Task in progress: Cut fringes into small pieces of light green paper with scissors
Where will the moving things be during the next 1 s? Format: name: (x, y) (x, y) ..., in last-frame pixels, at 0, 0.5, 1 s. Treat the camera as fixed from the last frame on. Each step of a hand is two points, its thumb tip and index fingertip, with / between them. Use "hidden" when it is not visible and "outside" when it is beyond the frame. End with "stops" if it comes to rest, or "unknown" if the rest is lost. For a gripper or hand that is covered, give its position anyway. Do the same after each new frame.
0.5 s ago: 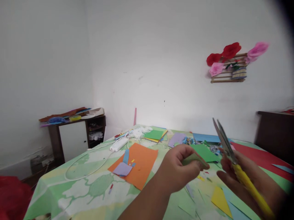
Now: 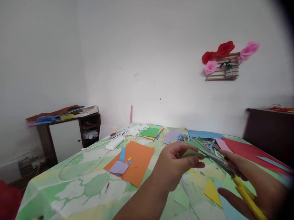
scissors with red and yellow handles: (231, 173) (228, 180) (232, 187)
small light green paper piece: (192, 156) (185, 157) (188, 160)
left hand: (202, 158)/(197, 152) (198, 164)/(178, 154) (202, 166)/(179, 156)
right hand: (218, 182)/(220, 155) (218, 193)/(218, 160) (228, 202)/(219, 164)

